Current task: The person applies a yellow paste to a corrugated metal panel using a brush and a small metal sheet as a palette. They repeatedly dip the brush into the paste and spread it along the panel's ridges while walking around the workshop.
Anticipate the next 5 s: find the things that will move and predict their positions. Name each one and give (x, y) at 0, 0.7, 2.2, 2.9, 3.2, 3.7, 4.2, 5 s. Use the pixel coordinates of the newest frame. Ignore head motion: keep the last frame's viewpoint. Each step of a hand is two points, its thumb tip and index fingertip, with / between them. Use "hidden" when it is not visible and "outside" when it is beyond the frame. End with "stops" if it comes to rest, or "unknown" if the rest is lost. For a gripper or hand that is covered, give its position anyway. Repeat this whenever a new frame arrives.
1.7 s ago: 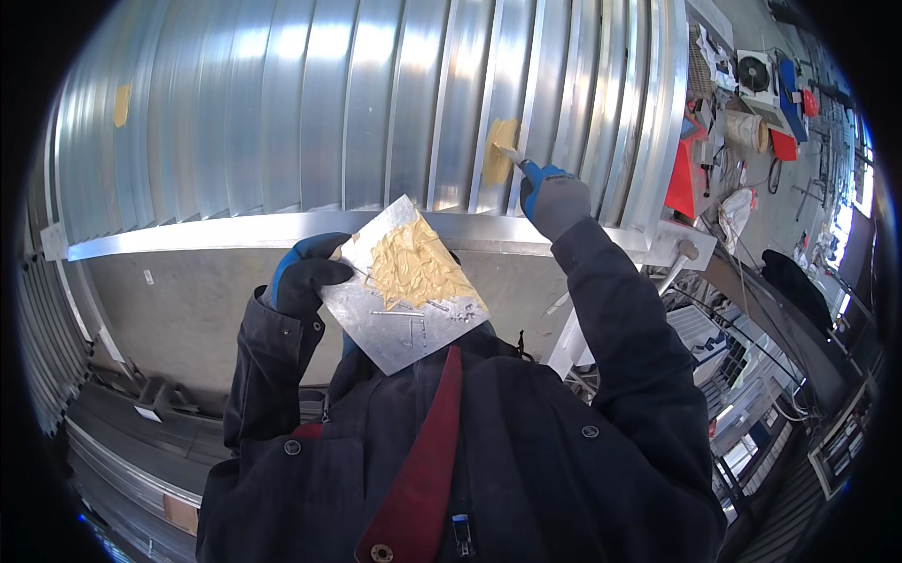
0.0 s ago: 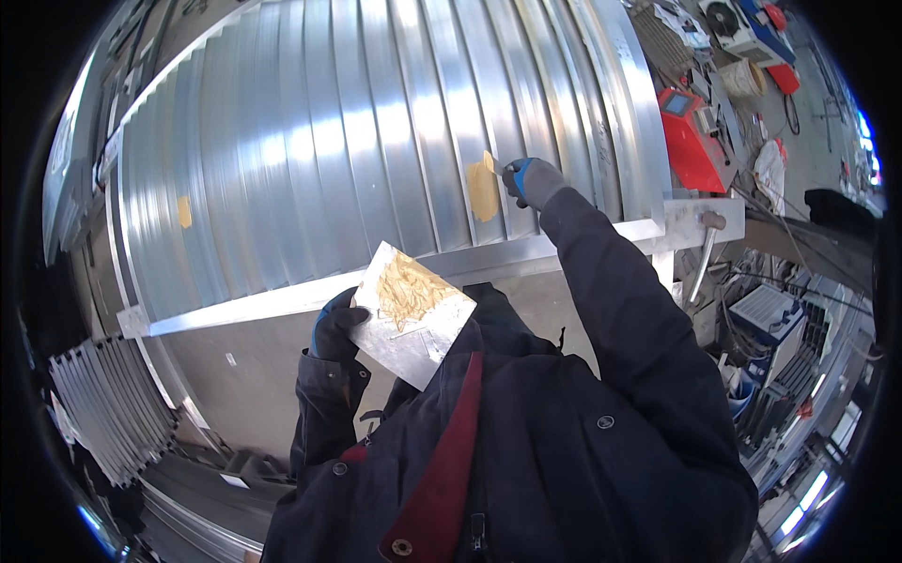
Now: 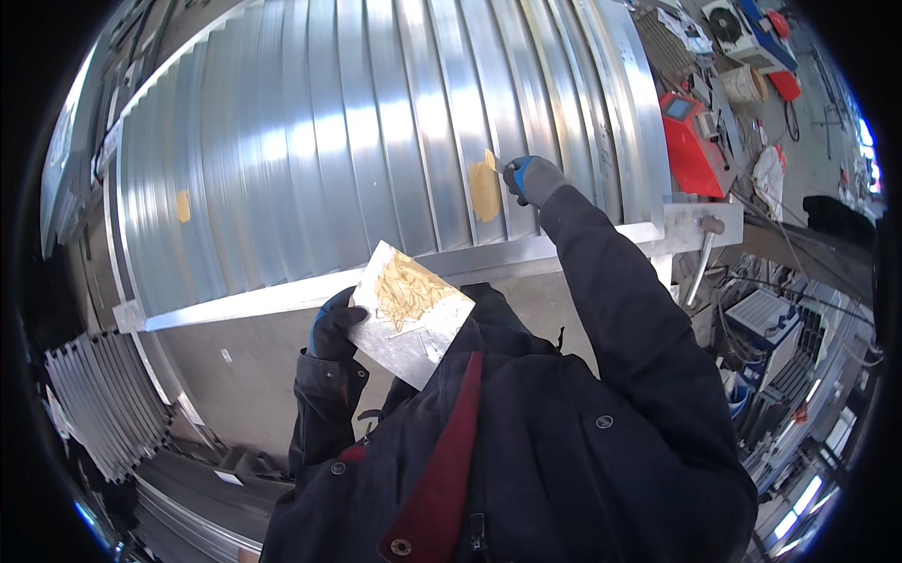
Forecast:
square metal palette with yellow paste: (407, 312) (385, 306) (422, 337) (413, 386) (360, 413) (263, 426) (215, 409) (156, 389)
putty knife with wooden handle: (502, 170) (500, 247) (542, 339) (526, 366) (436, 377) (298, 409) (202, 353) (148, 348)
left hand: (356, 316)/(374, 283) (336, 310)/(356, 282) (376, 337)/(391, 306) (370, 403)/(377, 366) (328, 433)/(330, 399) (245, 444)/(247, 414) (206, 434)/(205, 406) (149, 408)/(151, 387)
right hand: (506, 173)/(505, 181) (509, 252)/(508, 256) (548, 351)/(534, 332) (535, 378)/(517, 368) (446, 387)/(433, 374) (302, 418)/(307, 413) (203, 357)/(214, 359) (144, 352)/(155, 351)

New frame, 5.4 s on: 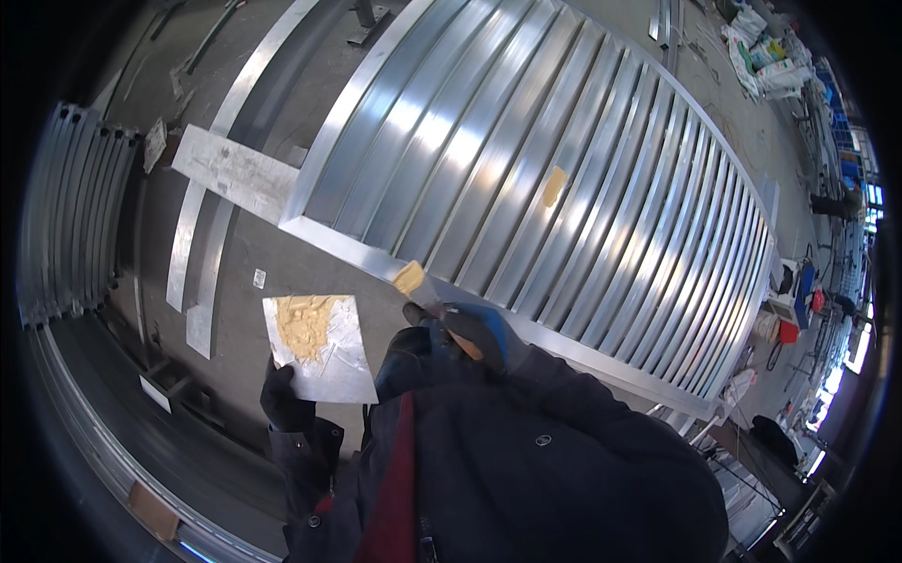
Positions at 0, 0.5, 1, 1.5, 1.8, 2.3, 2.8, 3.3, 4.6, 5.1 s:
square metal palette with yellow paste: (318, 348) (289, 307) (311, 279) (222, 348) (182, 418) (158, 435) (134, 430) (102, 384) (58, 249) (83, 126)
putty knife with wooden handle: (435, 307) (420, 290) (427, 259) (291, 280) (186, 374) (146, 375) (99, 372) (99, 361) (62, 229) (85, 116)
left hand: (284, 372)/(289, 330) (259, 338)/(260, 325) (262, 304)/(270, 268) (204, 389)/(204, 342) (179, 447)/(173, 411) (162, 462)/(156, 437) (138, 451)/(134, 432) (98, 388)/(99, 367) (52, 260)/(56, 245) (73, 134)/(83, 124)
right hand: (449, 315)/(434, 321) (432, 296)/(420, 307) (438, 264)/(420, 269) (299, 290)/(294, 285) (186, 379)/(196, 375) (149, 388)/(152, 378) (99, 377)/(105, 373) (99, 369)/(102, 359) (59, 236)/(66, 233) (79, 121)/(86, 123)

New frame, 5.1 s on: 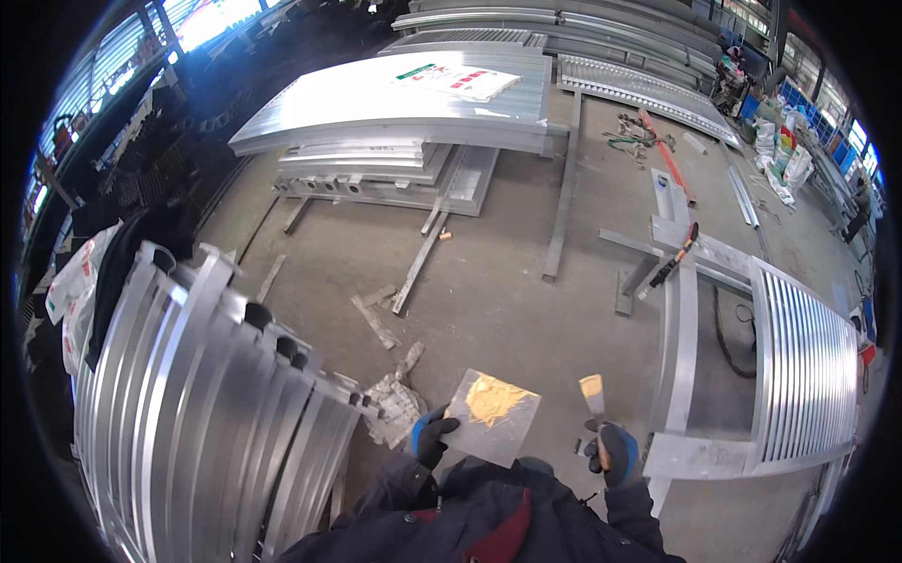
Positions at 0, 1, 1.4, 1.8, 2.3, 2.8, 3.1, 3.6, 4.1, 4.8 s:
square metal palette with yellow paste: (490, 417) (540, 146) (555, 98) (583, 89) (613, 77) (619, 72) (626, 75) (681, 79) (722, 96) (790, 142)
putty knife with wooden handle: (599, 419) (623, 160) (627, 128) (638, 105) (659, 98) (655, 88) (664, 89) (708, 97) (740, 107) (807, 154)
left hand: (453, 424)/(461, 406) (520, 142)/(524, 148) (539, 96)/(543, 100) (570, 86)/(571, 90) (602, 74)/(603, 78) (610, 68)/(612, 72) (618, 68)/(620, 73) (672, 71)/(675, 76) (716, 88)/(719, 95) (787, 134)/(788, 140)
right hand: (608, 429)/(591, 429) (628, 164)/(622, 168) (625, 128)/(623, 133) (636, 107)/(636, 110) (661, 98)/(656, 102) (656, 86)/(653, 91) (664, 87)/(662, 91) (708, 95)/(704, 99) (740, 105)/(736, 108) (807, 152)/(805, 154)

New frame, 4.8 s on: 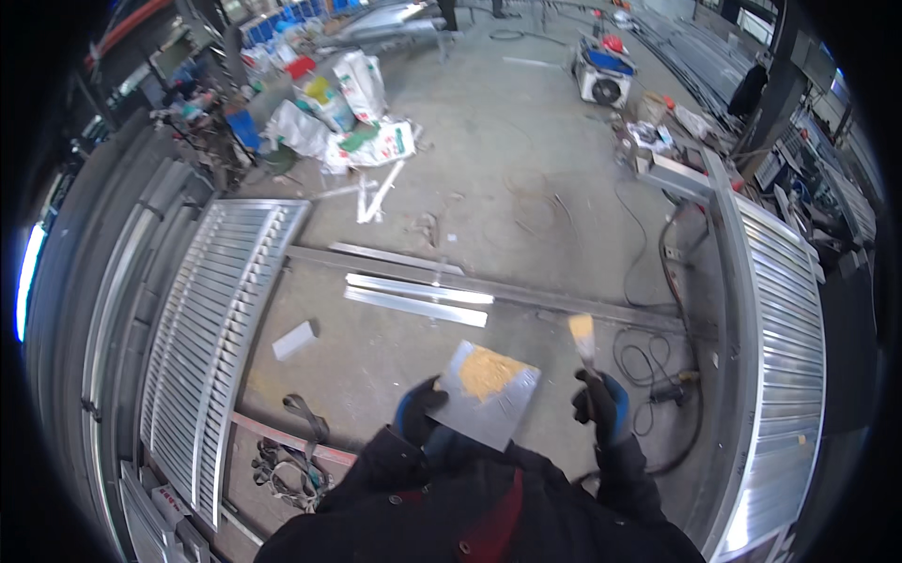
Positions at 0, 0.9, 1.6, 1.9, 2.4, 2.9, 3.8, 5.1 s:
square metal palette with yellow paste: (483, 394) (469, 123) (474, 60) (481, 47) (488, 25) (481, 11) (464, 0) outside
putty knife with wooden handle: (589, 366) (540, 127) (502, 45) (521, 46) (522, 28) (498, 3) outside outside
left hand: (442, 393)/(455, 374) (448, 123)/(454, 125) (460, 55)/(465, 61) (468, 44)/(473, 49) (477, 22)/(481, 27) (472, 9)/(476, 13) outside/(459, 2) outside
right hand: (593, 378)/(578, 377) (542, 128)/(537, 133) (505, 44)/(503, 50) (520, 44)/(519, 50) (522, 25)/(521, 32) (499, 1)/(498, 7) outside outside

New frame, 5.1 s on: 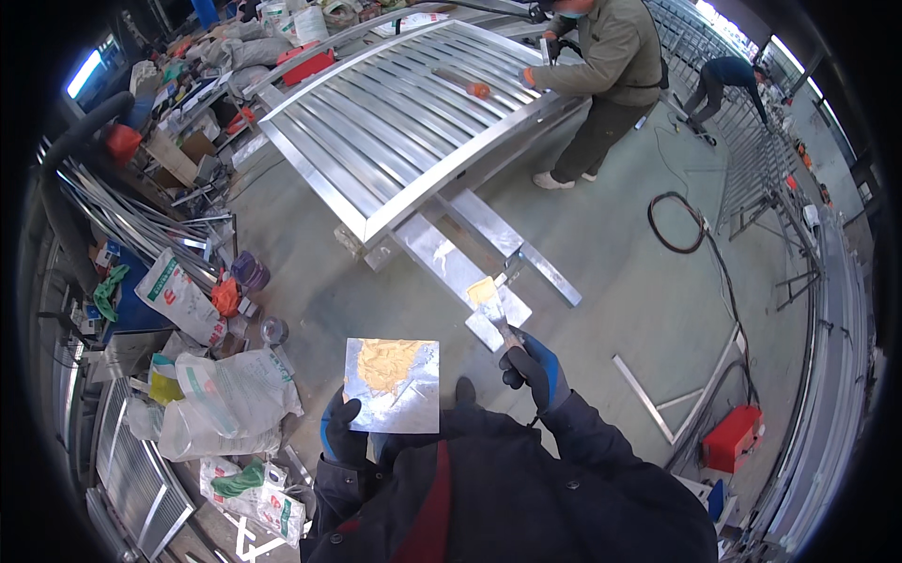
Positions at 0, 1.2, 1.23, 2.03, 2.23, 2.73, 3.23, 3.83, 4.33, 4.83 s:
square metal palette with yellow paste: (392, 386) (325, 200) (324, 198) (337, 162) (338, 157) (341, 151) (346, 150) (338, 155) (337, 147) (335, 145)
putty knife with wooden handle: (505, 329) (398, 175) (396, 175) (390, 149) (389, 150) (389, 145) (383, 139) (365, 126) (367, 118) (360, 142)
left hand: (354, 400)/(367, 367) (295, 203)/(303, 200) (294, 202)/(302, 198) (306, 160)/(313, 158) (310, 156)/(315, 155) (313, 151)/(319, 150) (320, 152)/(326, 151) (315, 154)/(323, 152) (310, 148)/(321, 147) (309, 148)/(317, 146)
right hand: (515, 339)/(504, 334) (401, 178)/(398, 188) (400, 177)/(397, 187) (398, 147)/(397, 159) (397, 147)/(396, 158) (396, 143)/(396, 149) (391, 134)/(390, 142) (373, 131)/(371, 121) (371, 124)/(369, 110) (366, 139)/(368, 146)

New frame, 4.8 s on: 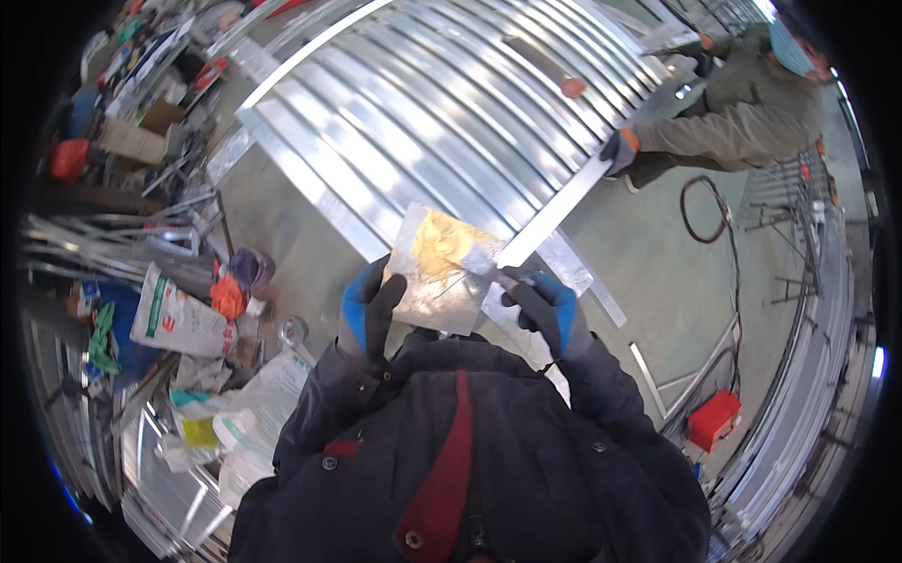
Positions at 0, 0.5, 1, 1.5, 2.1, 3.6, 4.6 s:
square metal palette with yellow paste: (441, 269) (454, 271) (489, 267) (501, 274) (511, 277) (352, 365) (407, 348)
putty knife with wooden handle: (493, 274) (493, 276) (532, 270) (548, 274) (556, 280) (397, 358) (450, 338)
left hand: (395, 282)/(397, 256) (411, 277)/(417, 251) (452, 278)/(458, 251) (467, 290)/(471, 259) (478, 291)/(481, 259) (324, 393)/(326, 365) (367, 388)/(372, 340)
right hand: (514, 286)/(503, 275) (511, 288)/(496, 279) (554, 283)/(534, 276) (562, 287)/(547, 266) (567, 289)/(549, 273) (413, 377)/(407, 347) (523, 352)/(524, 327)

